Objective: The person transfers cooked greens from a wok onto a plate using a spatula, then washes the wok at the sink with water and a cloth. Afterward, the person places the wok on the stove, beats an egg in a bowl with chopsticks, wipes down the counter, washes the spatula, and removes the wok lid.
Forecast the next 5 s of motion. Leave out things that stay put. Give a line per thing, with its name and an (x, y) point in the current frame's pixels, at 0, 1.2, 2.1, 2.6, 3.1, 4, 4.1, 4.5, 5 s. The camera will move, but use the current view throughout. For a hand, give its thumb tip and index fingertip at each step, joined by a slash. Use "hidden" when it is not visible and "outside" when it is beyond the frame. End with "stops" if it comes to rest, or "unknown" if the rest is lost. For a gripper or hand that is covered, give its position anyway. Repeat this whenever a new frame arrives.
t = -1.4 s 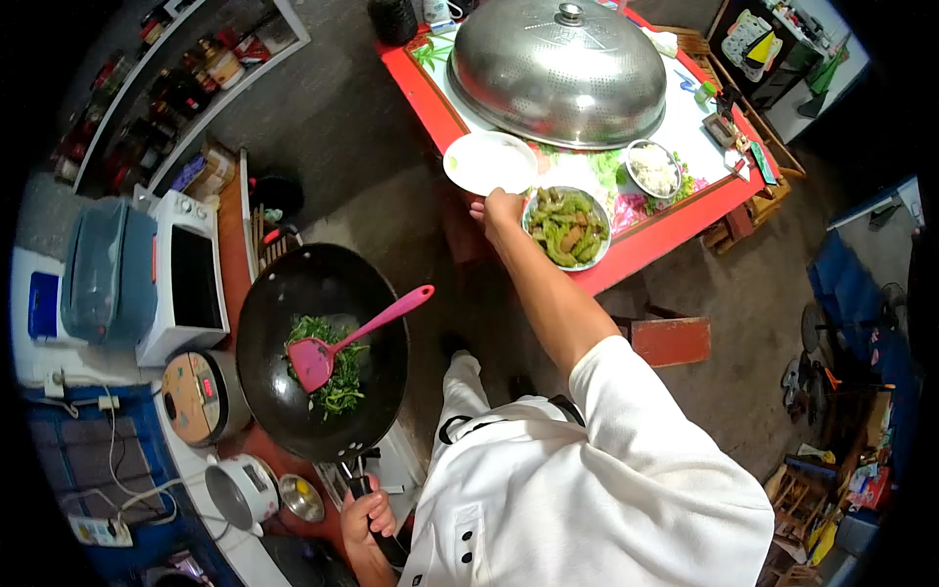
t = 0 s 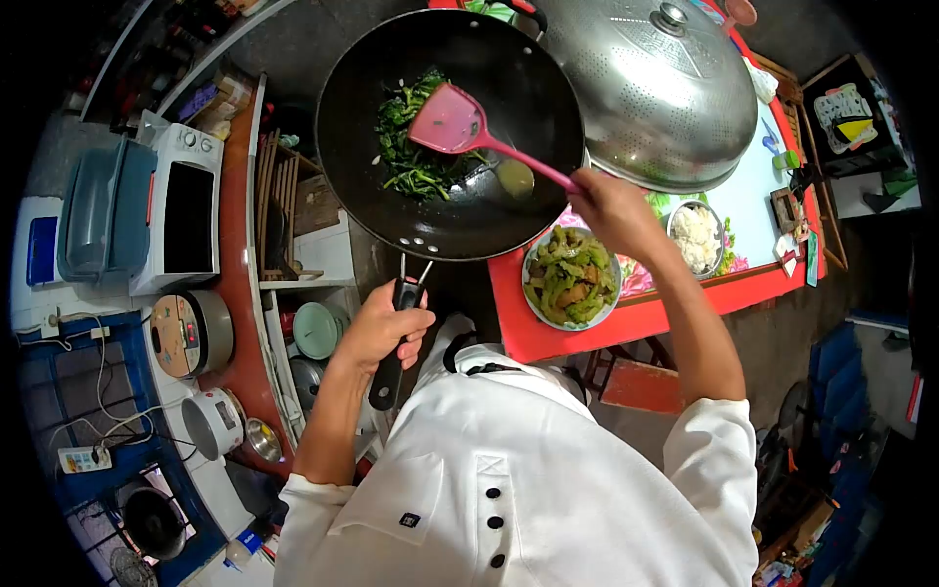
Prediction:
black wok: (449, 135) (467, 116) (485, 113) (483, 112) (477, 112) (479, 113) (476, 110) (448, 104) (461, 113)
pink spatula: (480, 139) (541, 100) (529, 132) (560, 163) (500, 59) (569, 157) (574, 159) (580, 141) (556, 119)
left hand: (433, 320)/(420, 310) (456, 277)/(445, 271) (490, 272)/(478, 265) (487, 272)/(475, 265) (483, 275)/(471, 268) (480, 271)/(469, 262) (480, 268)/(467, 260) (465, 264)/(452, 257) (471, 277)/(458, 269)
right hand: (576, 199)/(578, 190) (622, 148)/(602, 121) (628, 172)/(606, 143) (647, 190)/(615, 168) (609, 113)/(582, 79) (646, 187)/(624, 165) (652, 191)/(629, 169) (662, 192)/(638, 168) (637, 178)/(621, 153)

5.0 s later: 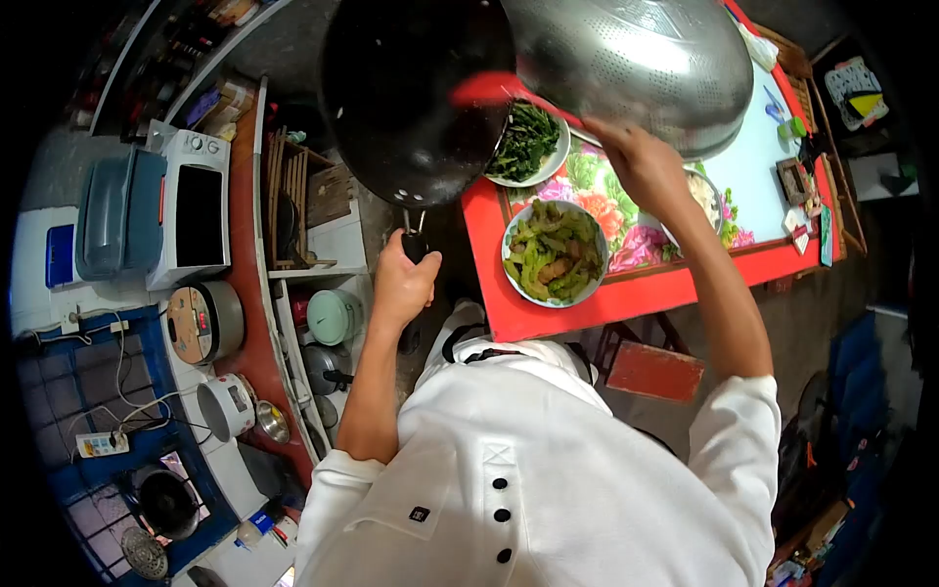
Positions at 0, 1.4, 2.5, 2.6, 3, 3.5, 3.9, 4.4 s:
black wok: (417, 97) (301, 253) (366, 586) outside outside outside outside outside
pink spatula: (514, 91) (549, 126) (335, 582) outside outside outside outside outside
left hand: (436, 252)/(426, 246) (372, 384)/(363, 382) outside outside outside outside outside outside
right hand: (605, 143)/(587, 119) (621, 161)/(612, 148) (337, 555)/(333, 555) (351, 569)/(350, 569) outside outside outside outside

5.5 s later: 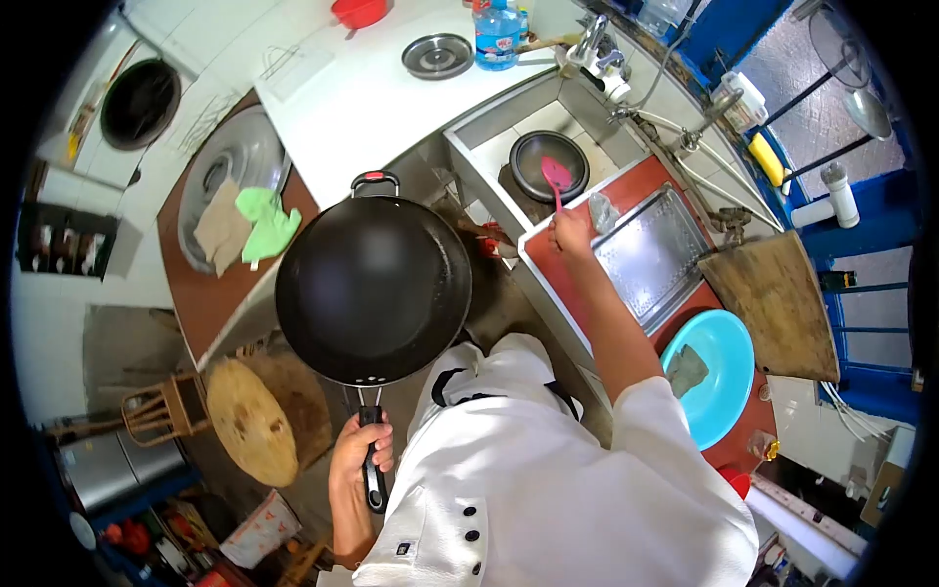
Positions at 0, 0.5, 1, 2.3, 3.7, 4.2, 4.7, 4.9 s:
black wok: (373, 291) (426, 134) (483, 100) (502, 124) stops
pink spatula: (556, 185) (543, 164) stops
small grey dishcloth: (603, 213) (603, 213) (603, 213) (540, 177) (496, 110) (546, 149) (545, 179) (558, 130)
left hand: (388, 428)/(381, 420) (385, 238)/(380, 234) (415, 164)/(411, 161) (431, 168)/(429, 167) stops
right hand: (555, 216)/(554, 219) (583, 115)/(574, 133) (593, 65)/(598, 81) (515, 191)/(532, 183) (475, 117)/(494, 110) (530, 164)/(533, 152) (522, 184)/(540, 179) (534, 145)/(545, 126)

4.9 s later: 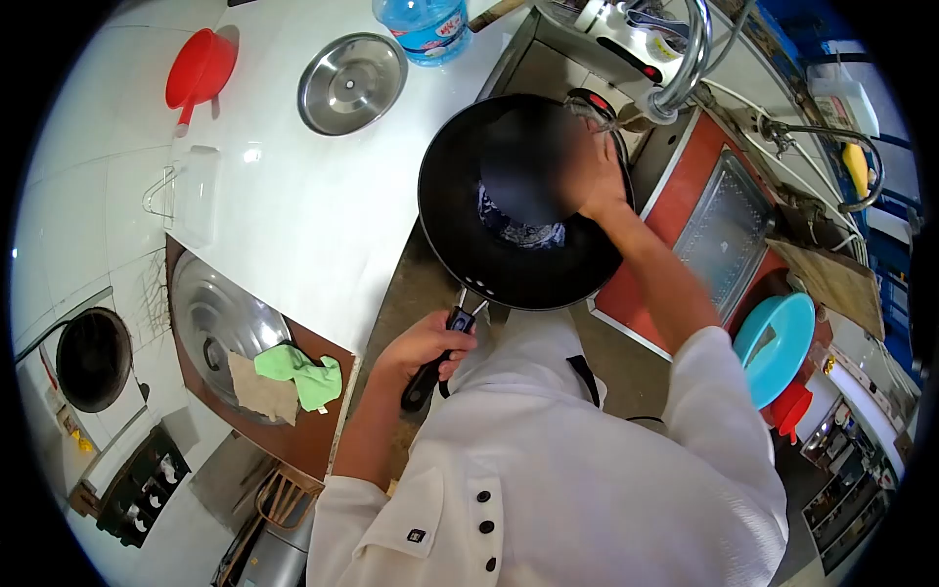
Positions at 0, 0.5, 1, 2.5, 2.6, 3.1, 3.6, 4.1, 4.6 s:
black wok: (524, 201) (527, 203) (528, 203) (552, 157) (550, 151) (553, 161) (552, 204) (543, 206) (533, 208)
small grey dishcloth: (582, 125) (511, 264) (518, 251) (652, 207) (657, 213) (688, 227) (713, 241) (685, 215) (686, 252)
left hand: (474, 343)/(467, 335) (476, 345)/(469, 338) (478, 346)/(472, 337) (496, 357)/(480, 344) (491, 363)/(476, 353) (494, 384)/(479, 379) (496, 360)/(492, 348) (484, 350)/(480, 338) (475, 337)/(472, 337)
right hand: (562, 166)/(564, 128) (515, 301)/(511, 272) (514, 293)/(513, 263) (642, 206)/(636, 188) (647, 210)/(640, 193) (672, 221)/(667, 202) (703, 240)/(703, 221) (679, 231)/(685, 210) (682, 187)/(680, 171)

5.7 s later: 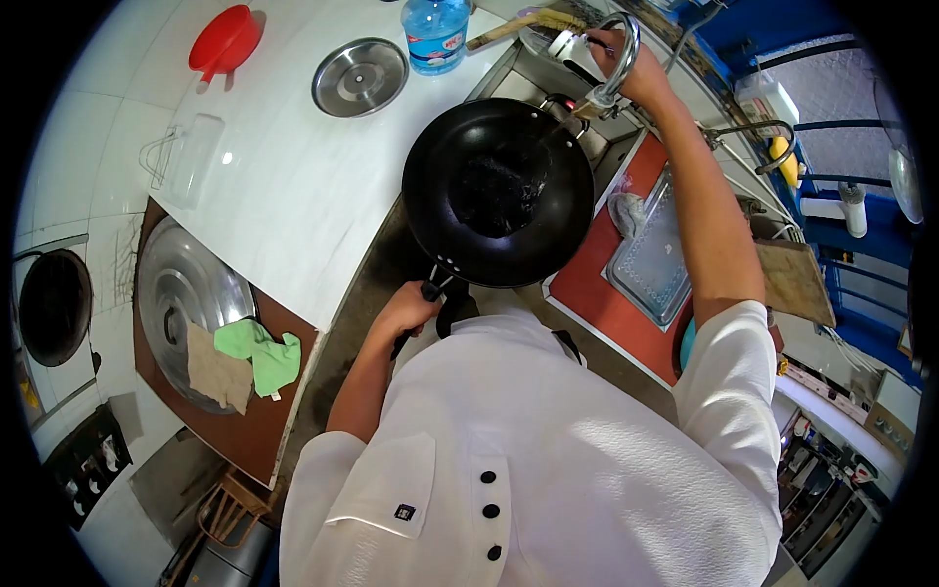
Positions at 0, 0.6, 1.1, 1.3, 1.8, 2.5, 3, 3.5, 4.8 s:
black wok: (499, 192) (497, 192) (497, 192) (497, 191) (497, 192) (498, 192) (498, 191) (504, 191) (669, 498)
left hand: (439, 306)/(433, 306) (442, 303)/(432, 306) (441, 306)/(435, 306) (439, 307)/(436, 306) (442, 305)/(435, 307) (439, 307)/(436, 307) (443, 301)/(434, 306) (435, 306)/(432, 300) (602, 506)/(607, 500)
right hand: (592, 47)/(591, 32) (591, 50)/(588, 31) (593, 51)/(591, 35) (593, 50)/(590, 34) (592, 50)/(590, 34) (594, 53)/(592, 37) (624, 96)/(624, 86) (595, 135)/(584, 135) (691, 505)/(693, 496)

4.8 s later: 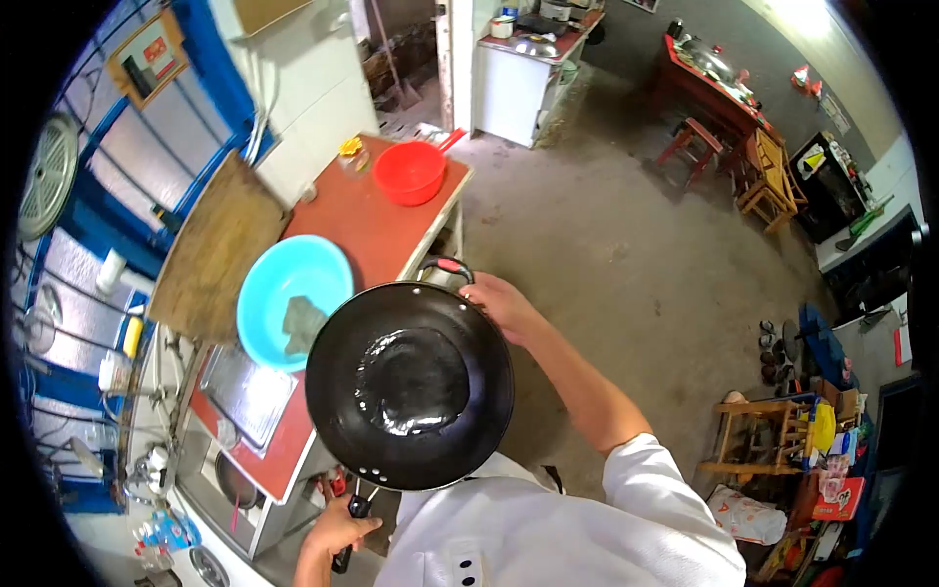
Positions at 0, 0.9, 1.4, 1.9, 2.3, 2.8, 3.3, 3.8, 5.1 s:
black wok: (409, 386) (621, 152) (617, 92) (590, 50) (564, 27) (542, 21) stops
left hand: (379, 522)/(365, 520) (572, 140)/(566, 141) (590, 79)/(585, 79) (578, 42)/(574, 42) (566, 26)/(562, 25) (543, 21)/(540, 22) (530, 24)/(525, 24) (530, 21)/(526, 20) (543, 34)/(534, 34)
right hand: (466, 289)/(453, 288) (678, 131)/(674, 133) (657, 72)/(654, 74) (619, 28)/(616, 30) (584, 7)/(583, 9) (557, 2)/(556, 3) (550, 6)/(548, 8) (575, 34)/(566, 26) (572, 35)/(562, 30)

